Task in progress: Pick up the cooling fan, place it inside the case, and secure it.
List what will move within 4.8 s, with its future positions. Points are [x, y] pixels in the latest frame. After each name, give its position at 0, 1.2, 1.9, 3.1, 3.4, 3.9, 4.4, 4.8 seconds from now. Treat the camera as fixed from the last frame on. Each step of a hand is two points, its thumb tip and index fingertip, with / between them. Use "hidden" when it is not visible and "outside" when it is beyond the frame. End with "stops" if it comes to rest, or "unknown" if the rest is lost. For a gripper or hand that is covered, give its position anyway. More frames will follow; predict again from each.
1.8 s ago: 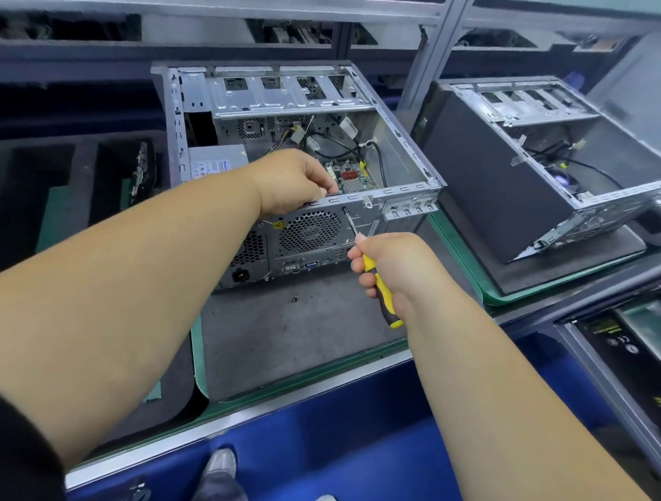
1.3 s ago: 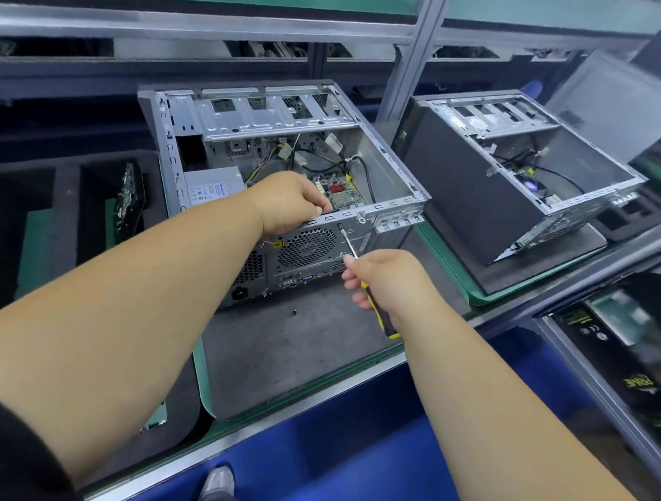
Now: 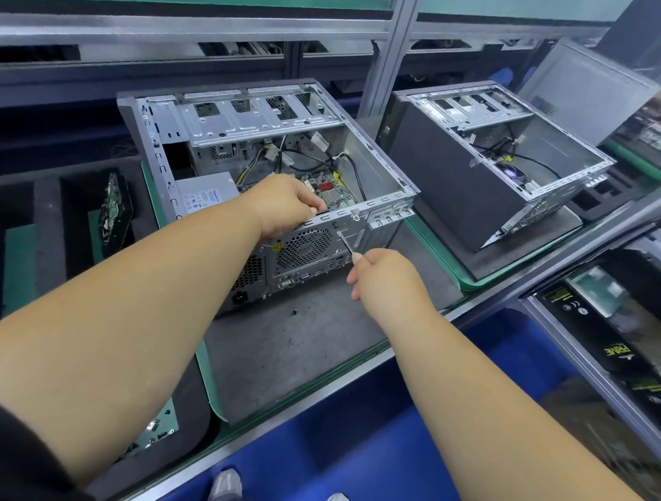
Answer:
yellow and black screwdriver: [364, 271] [365, 271] [373, 274] [369, 273] [372, 270] [372, 271] [371, 268] [369, 295]
right hand: [356, 253]/[350, 278] [354, 253]/[350, 282] [357, 272]/[366, 270] [372, 258]/[358, 282] [365, 272]/[380, 289] [368, 255]/[360, 284] [369, 256]/[356, 283] [362, 281]/[358, 310]

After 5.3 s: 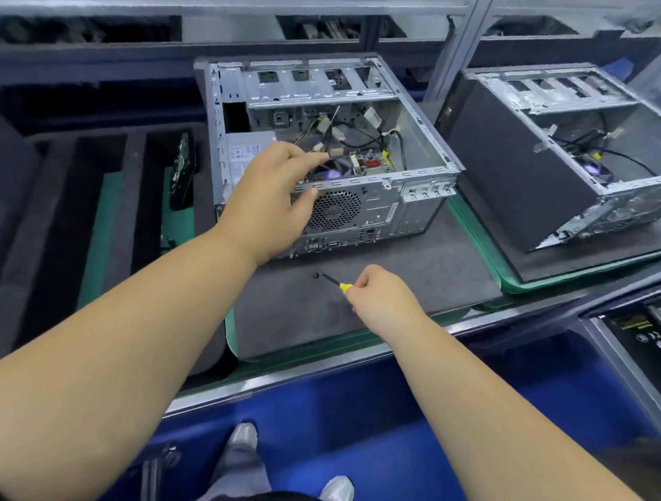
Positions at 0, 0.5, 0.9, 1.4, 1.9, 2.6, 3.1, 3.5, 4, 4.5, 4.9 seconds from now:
yellow and black screwdriver: [349, 290] [382, 276] [394, 281] [398, 284] [407, 287] [398, 292] [404, 279] [399, 287] [389, 280] [382, 270] [383, 270]
small black screw: [316, 276] [337, 249] [343, 253] [344, 259] [347, 262] [345, 261] [356, 237] [356, 246] [359, 238] [356, 227] [357, 229]
left hand: [312, 187]/[322, 154] [319, 258]/[323, 265] [346, 250]/[345, 254] [339, 259]/[348, 258] [344, 261]/[355, 263] [342, 263]/[353, 257] [307, 154]/[312, 175] [313, 175]/[286, 187] [315, 175]/[300, 192] [311, 178]/[298, 195] [309, 178]/[296, 197]
right hand: [352, 288]/[358, 291] [387, 272]/[391, 280] [397, 279]/[402, 284] [402, 284]/[406, 286] [408, 283]/[413, 289] [405, 287]/[399, 296] [413, 277]/[404, 283] [406, 286]/[397, 291] [395, 276]/[388, 284] [388, 269]/[381, 272] [389, 270]/[382, 274]

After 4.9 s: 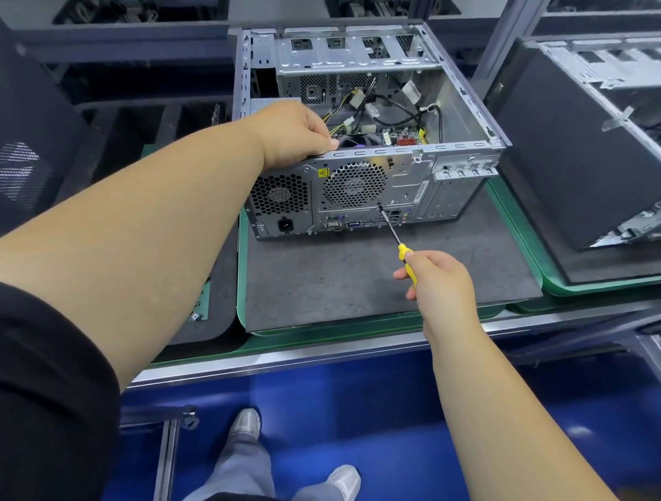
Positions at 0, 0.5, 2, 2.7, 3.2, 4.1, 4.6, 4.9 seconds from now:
yellow and black screwdriver: [405, 253] [404, 249] [422, 262] [427, 261] [446, 257] [421, 266] [417, 261] [419, 258]
small black screw: [380, 208] [380, 205] [372, 224] [372, 239] [391, 219] [382, 223] [377, 219] [386, 215]
left hand: [331, 148]/[315, 166] [328, 148]/[320, 167] [364, 227]/[373, 223] [366, 237]/[375, 241] [396, 180]/[412, 168] [373, 145]/[355, 154] [346, 145]/[358, 158] [347, 147]/[361, 151]
right hand: [411, 253]/[403, 258] [411, 249]/[403, 254] [425, 259]/[423, 263] [434, 260]/[431, 265] [459, 248]/[443, 258] [432, 261]/[420, 272] [429, 257]/[417, 267] [427, 254]/[417, 261]

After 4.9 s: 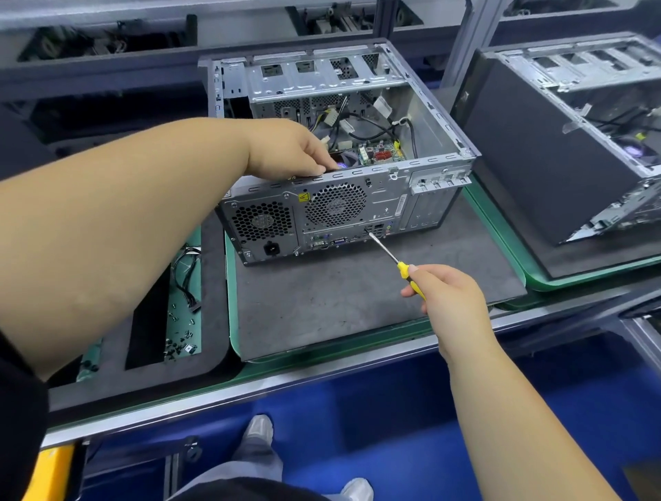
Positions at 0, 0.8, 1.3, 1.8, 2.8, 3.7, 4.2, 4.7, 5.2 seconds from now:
yellow and black screwdriver: [405, 271] [400, 268] [398, 269] [398, 266] [385, 265] stops
small black screw: [369, 232] [369, 230] [365, 231] [367, 227] [362, 221] stops
left hand: [325, 171]/[338, 172] [331, 177]/[339, 176] [330, 175]/[338, 171] [331, 175]/[338, 173] [331, 177]/[337, 172] [334, 187]/[339, 172] stops
right hand: [412, 266]/[403, 274] [403, 265]/[398, 271] [399, 264]/[395, 274] [401, 264]/[397, 274] [396, 261]/[373, 272] [391, 261]/[378, 282] [383, 261]/[383, 284] [385, 268]/[395, 288] [377, 256]/[383, 279]

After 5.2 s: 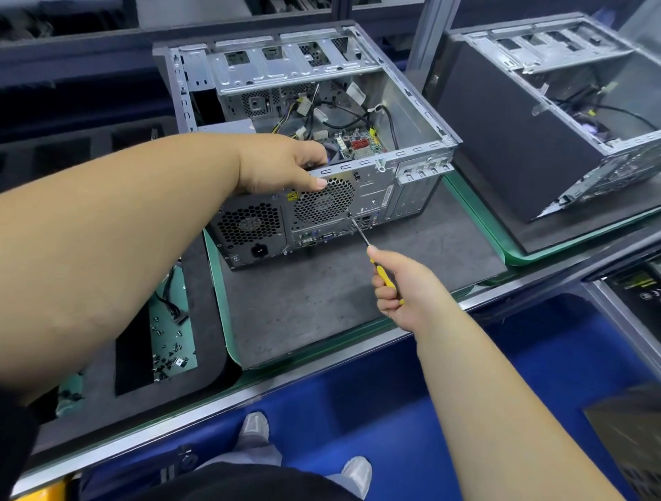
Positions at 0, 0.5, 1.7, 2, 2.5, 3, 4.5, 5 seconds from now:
yellow and black screwdriver: [376, 259] [376, 257] [389, 266] [324, 278] [182, 298] [135, 299] [83, 240] [105, 225]
small black screw: hidden hidden hidden hidden hidden hidden [79, 271] [93, 247]
left hand: [324, 186]/[321, 177] [325, 187]/[324, 175] [320, 189]/[318, 164] [196, 192]/[202, 165] [67, 309]/[67, 303] [47, 334]/[45, 332] [100, 265]/[114, 271] [123, 248]/[130, 244]
right hand: [370, 249]/[378, 272] [376, 250]/[372, 271] [383, 267]/[405, 291] [321, 282]/[332, 295] [199, 305]/[193, 299] [148, 299]/[141, 296] [85, 231]/[82, 228] [112, 215]/[108, 208]

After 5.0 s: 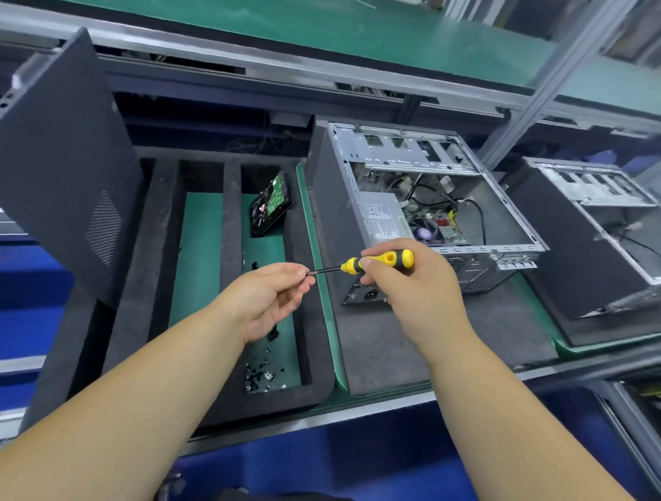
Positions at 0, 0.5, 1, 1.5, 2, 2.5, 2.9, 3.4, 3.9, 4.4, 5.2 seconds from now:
yellow and black screwdriver: [358, 265] [465, 285] [528, 317] [478, 307] [468, 307] [456, 308] [452, 311] [450, 310] [451, 307] [460, 305] [453, 310]
small black screw: [309, 273] [395, 279] [468, 290] [448, 265] [444, 263] [440, 262] stops
left hand: [305, 274]/[308, 272] [381, 276]/[386, 276] [451, 283]/[456, 287] [430, 237]/[431, 238] [431, 239]/[431, 245] [428, 242]/[428, 246] [428, 242]/[428, 246] [428, 242]/[428, 246] [429, 242]/[429, 246] [430, 244]/[430, 243] [430, 244]/[428, 238]
right hand: [366, 261]/[366, 255] [478, 289]/[476, 284] [537, 319]/[537, 319] [488, 316]/[478, 318] [478, 318]/[467, 320] [454, 306]/[456, 322] [456, 298]/[439, 319] [455, 304]/[434, 316] [451, 300]/[436, 327] [455, 302]/[463, 329] [454, 298]/[440, 317]

